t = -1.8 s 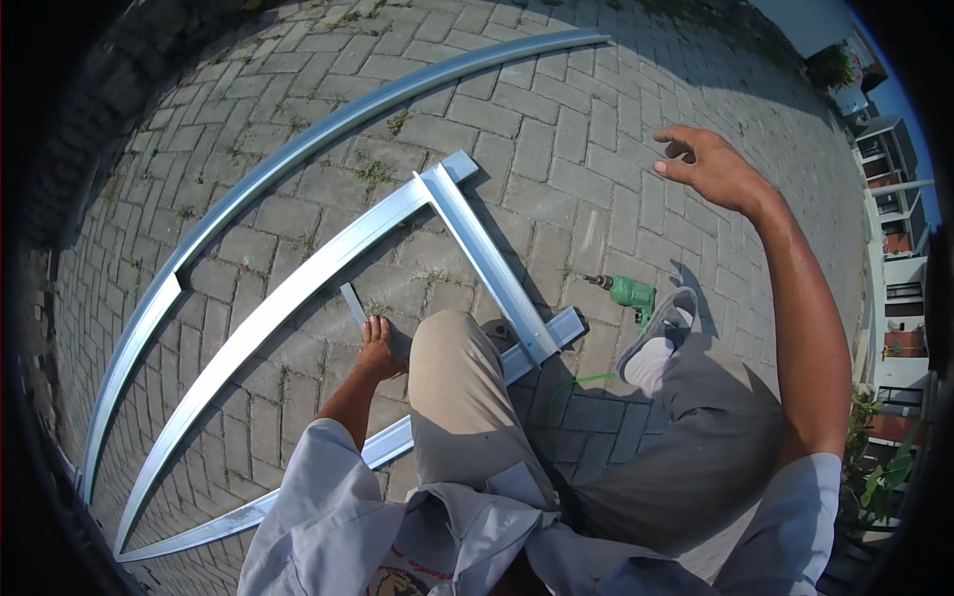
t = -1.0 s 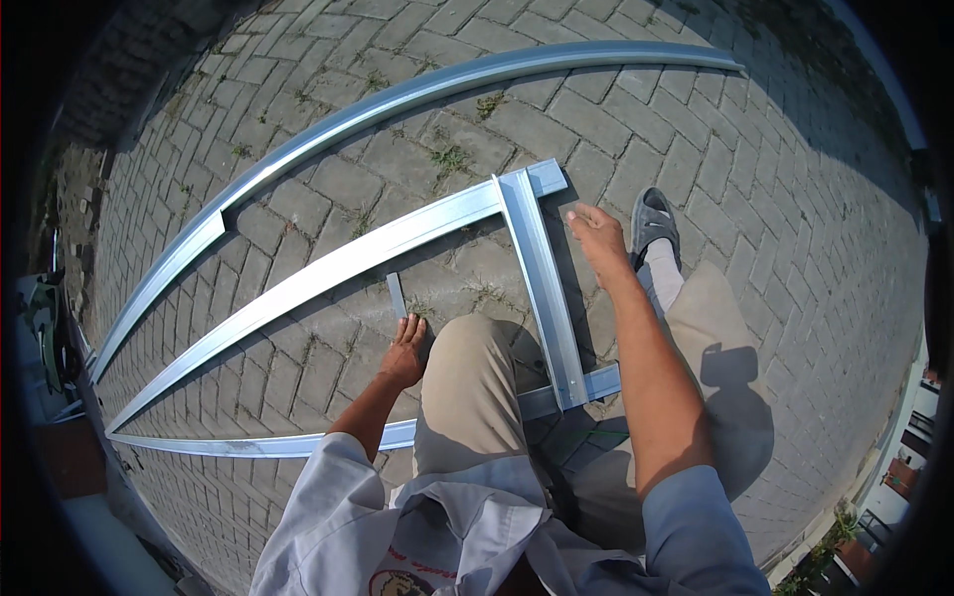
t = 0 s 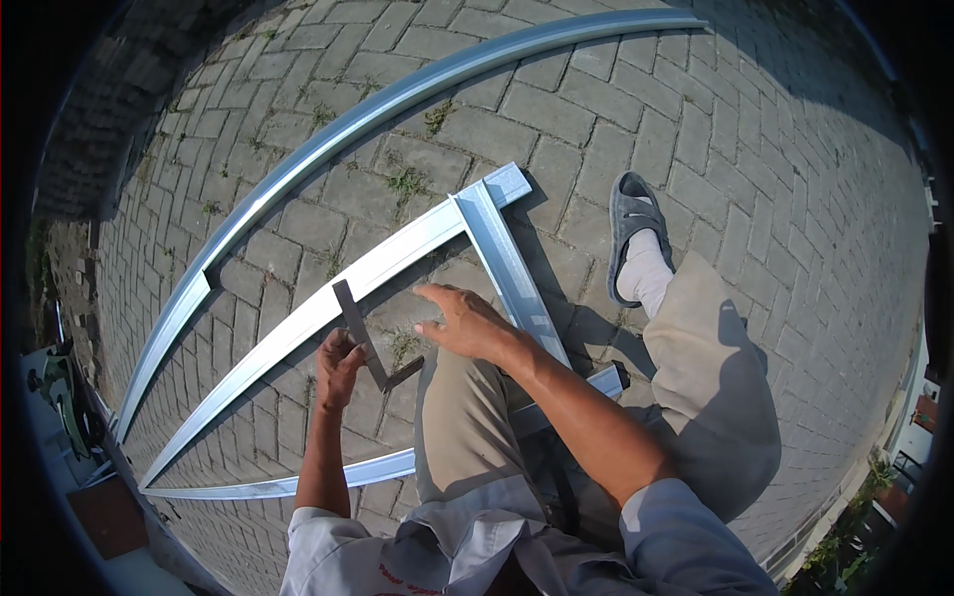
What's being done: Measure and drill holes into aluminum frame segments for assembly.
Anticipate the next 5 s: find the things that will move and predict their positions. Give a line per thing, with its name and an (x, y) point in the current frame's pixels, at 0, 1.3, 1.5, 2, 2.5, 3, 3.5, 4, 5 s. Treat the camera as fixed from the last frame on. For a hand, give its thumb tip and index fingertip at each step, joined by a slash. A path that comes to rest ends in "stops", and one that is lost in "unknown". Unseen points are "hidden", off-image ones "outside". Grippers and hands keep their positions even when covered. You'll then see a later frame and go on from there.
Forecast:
metal try square: (364, 340) (543, 179) (538, 181) (538, 181) (552, 156) (557, 178) (555, 180) (550, 180) (539, 183)
left hand: (363, 345)/(359, 342) (448, 247)/(432, 210) stops
right hand: (423, 320)/(424, 283) (572, 169)/(542, 166) (569, 172)/(540, 169) (569, 170)/(540, 169) (571, 152)/(573, 157) (573, 171)/(585, 174) (571, 172)/(588, 176) (564, 172)/(577, 173) (549, 173)/(561, 167)

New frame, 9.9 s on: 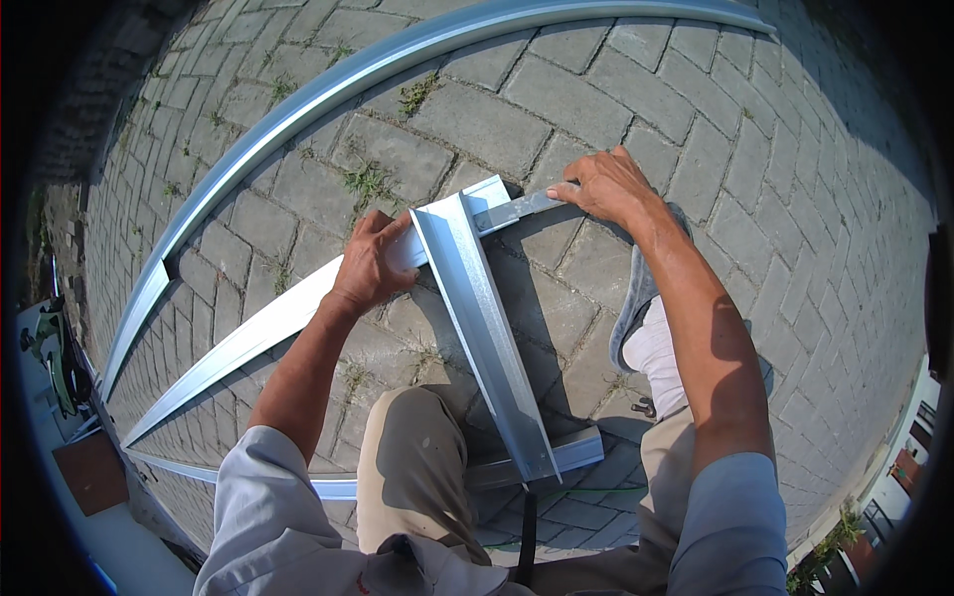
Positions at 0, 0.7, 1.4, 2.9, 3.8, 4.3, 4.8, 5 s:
green electric drill: hidden hidden hidden (721, 546) hidden hidden (543, 468) (489, 468)
short aluminum crosspiece: (487, 337) (485, 338) (484, 337) (475, 383) stops
small dark screw: hidden hidden hidden hidden hidden hidden (311, 586) (427, 452)
right hand: (552, 196)/(572, 188) (549, 191)/(568, 192) (550, 195)/(568, 189) (557, 496)/(566, 493) (610, 449)/(611, 444) (669, 441)/(669, 433) (638, 486)/(639, 473) (610, 474)/(612, 458)

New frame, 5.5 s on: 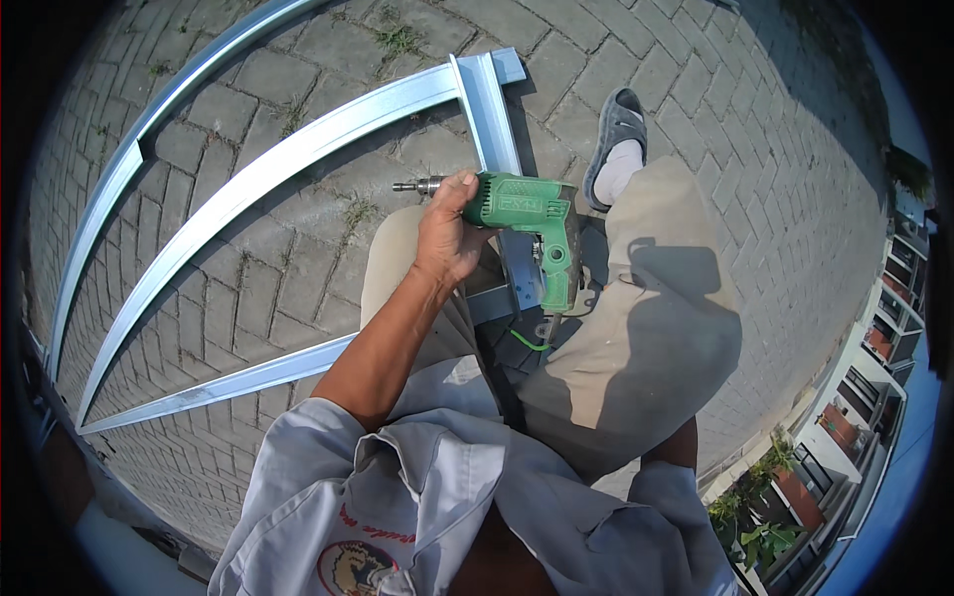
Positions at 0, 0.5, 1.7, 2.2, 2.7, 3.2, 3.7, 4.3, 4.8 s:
green electric drill: (523, 207) (617, 238) (651, 233) (667, 239) (673, 237) (671, 207) (571, 62) (534, 57) (492, 38)
small dark screw: hidden hidden (468, 143) (469, 144) (472, 153) (486, 126) hidden hidden hidden
left hand: (470, 177)/(474, 174) (521, 176)/(535, 173) (450, 142)/(457, 137) (463, 144)/(466, 136) (464, 147)/(472, 148) (463, 114)/(456, 90) (472, 73)/(435, 76) (473, 76)/(438, 86) (474, 78)/(437, 93)
right hand: (662, 284)/(655, 277) (618, 250)/(633, 209) (617, 277)/(624, 216) (618, 281)/(625, 218) (623, 281)/(624, 221) (647, 250)/(638, 200) (561, 92)/(573, 79) (540, 84)/(566, 69) (516, 74)/(536, 64)

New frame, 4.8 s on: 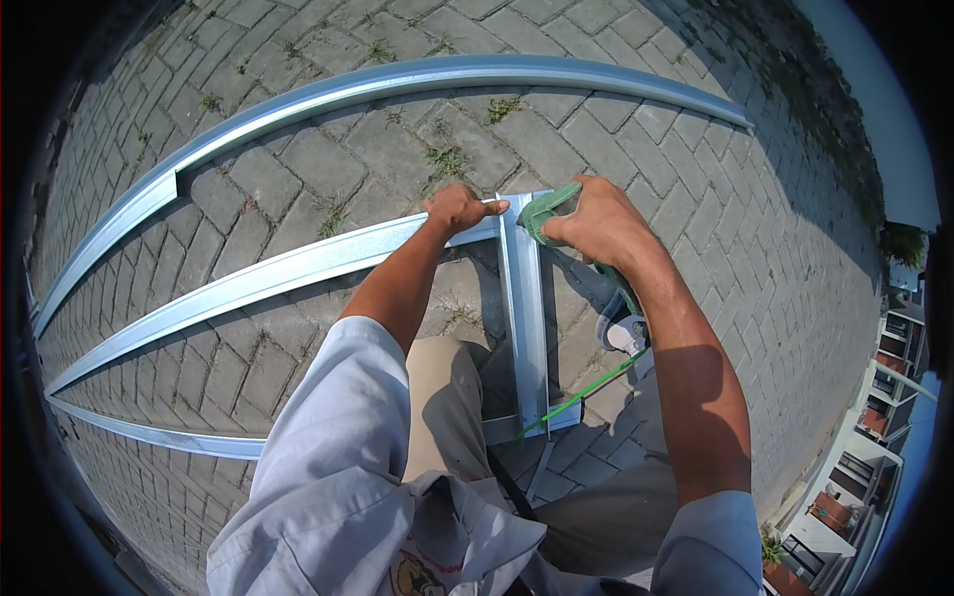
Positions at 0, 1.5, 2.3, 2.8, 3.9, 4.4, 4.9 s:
green electric drill: (553, 213) (553, 213) (543, 212) (541, 213) (748, 488) (741, 573) (630, 497)
left hand: (508, 208)/(470, 214) (506, 209)/(470, 211) (510, 210)/(469, 214) (509, 211)/(471, 214) (369, 258)/(350, 213) (364, 246)/(342, 202) (619, 470)/(634, 431)
right hand: (558, 230)/(574, 216) (563, 231)/(579, 216) (546, 235)/(567, 218) (548, 235)/(565, 213) (752, 527)/(747, 484) outside/(767, 559) (659, 534)/(654, 494)

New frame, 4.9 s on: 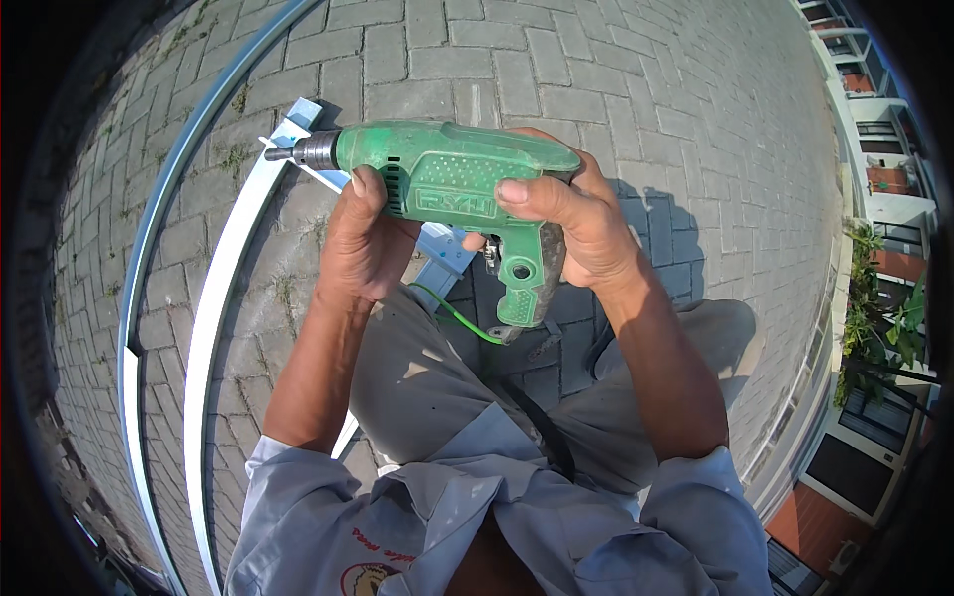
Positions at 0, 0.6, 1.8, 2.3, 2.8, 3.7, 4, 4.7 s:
green electric drill: (455, 179) (389, 239) (460, 482) hidden outside outside outside outside
metal try square: (531, 295) (517, 286) (804, 257) (785, 83) (320, 102) hidden outside outside
left hand: (358, 159)/(414, 135) (331, 237)/(340, 228) (403, 513)/(400, 497) unknown
right hand: (522, 172)/(492, 153) (519, 320)/(532, 301) (802, 253)/(797, 254) (765, 86)/(764, 84) (341, 123)/(325, 115) outside outside outside

